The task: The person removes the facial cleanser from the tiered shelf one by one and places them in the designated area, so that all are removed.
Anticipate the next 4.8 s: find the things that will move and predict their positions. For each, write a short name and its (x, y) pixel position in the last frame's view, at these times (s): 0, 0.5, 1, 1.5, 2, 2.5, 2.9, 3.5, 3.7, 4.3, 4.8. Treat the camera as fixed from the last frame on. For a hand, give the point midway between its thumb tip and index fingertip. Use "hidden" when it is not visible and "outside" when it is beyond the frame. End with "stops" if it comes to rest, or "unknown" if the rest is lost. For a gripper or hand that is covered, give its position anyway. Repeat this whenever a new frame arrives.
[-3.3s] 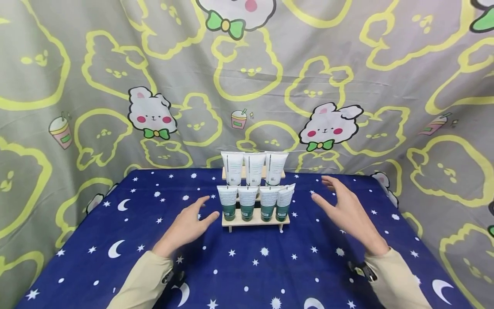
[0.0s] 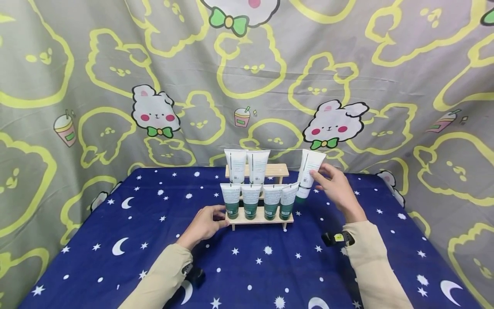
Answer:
large white cleanser tube with green cap: (307, 175) (307, 186) (304, 196) (300, 202) (300, 205) (299, 209) (298, 211) stops
right hand: (313, 168) (313, 177) (309, 187) (304, 194) (305, 195) (303, 199) (300, 201) (299, 201) (299, 201) (303, 184) (299, 167)

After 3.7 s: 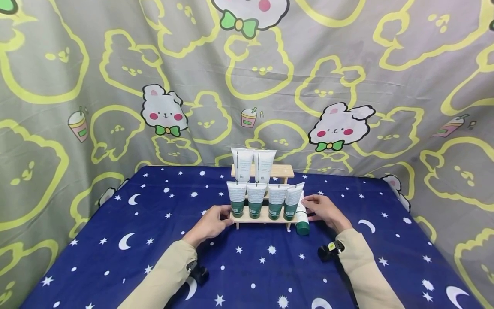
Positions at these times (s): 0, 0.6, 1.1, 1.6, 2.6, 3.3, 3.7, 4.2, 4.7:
large white cleanser tube with green cap: (263, 171) (263, 171) (263, 171) (263, 171) (263, 170) (265, 171) (274, 170) (294, 167) (309, 169)
right hand: (304, 202) (308, 185) (304, 168) (289, 158) (270, 162) (272, 165) (281, 161) (303, 157) (320, 159)

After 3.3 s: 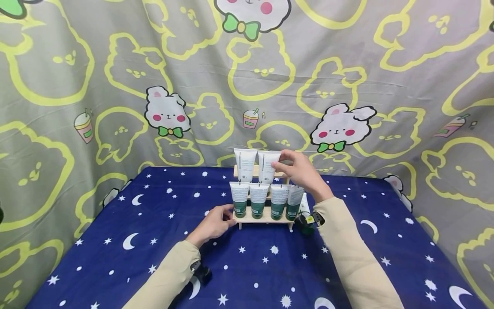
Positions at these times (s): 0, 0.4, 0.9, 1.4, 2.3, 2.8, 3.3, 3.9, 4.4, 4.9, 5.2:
large white cleanser tube with green cap: (267, 172) (276, 170) (296, 168) (311, 169) (324, 188) (322, 195) (321, 205) (318, 212) stops
right hand: (274, 165) (283, 161) (305, 157) (322, 159) (332, 174) (329, 182) (327, 190) (323, 199) (324, 199) (328, 176) (327, 168)

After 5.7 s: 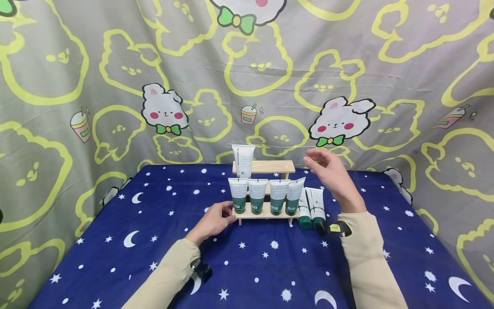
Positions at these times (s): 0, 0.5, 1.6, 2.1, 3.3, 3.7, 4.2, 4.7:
large white cleanser tube with green cap: (244, 166) (244, 166) (244, 166) (245, 166) (293, 161) (309, 164) (324, 173) (335, 180)
right hand: (307, 156) (278, 152) (247, 155) (249, 157) (303, 149) (318, 151) (334, 157) (345, 163)

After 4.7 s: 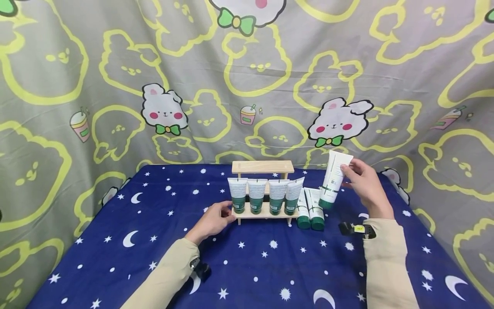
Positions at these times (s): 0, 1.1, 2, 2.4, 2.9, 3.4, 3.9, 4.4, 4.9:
large white cleanser tube with green cap: (333, 179) (333, 200) (329, 211) stops
right hand: (344, 163) (341, 185) (335, 197) (336, 199) (340, 184) (343, 163) (331, 163) (313, 173) (304, 179)

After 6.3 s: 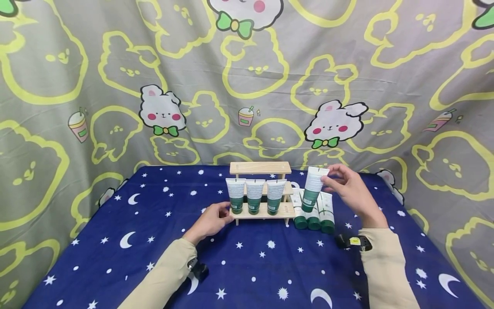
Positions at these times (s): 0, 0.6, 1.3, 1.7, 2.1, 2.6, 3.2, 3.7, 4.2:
small green and white cleanser tube: (313, 189) (336, 187) (343, 202) (341, 209) (340, 213) stops
right hand: (325, 176) (351, 176) (356, 190) (350, 197) (347, 202) (347, 204) (346, 204) (352, 189) (357, 174)

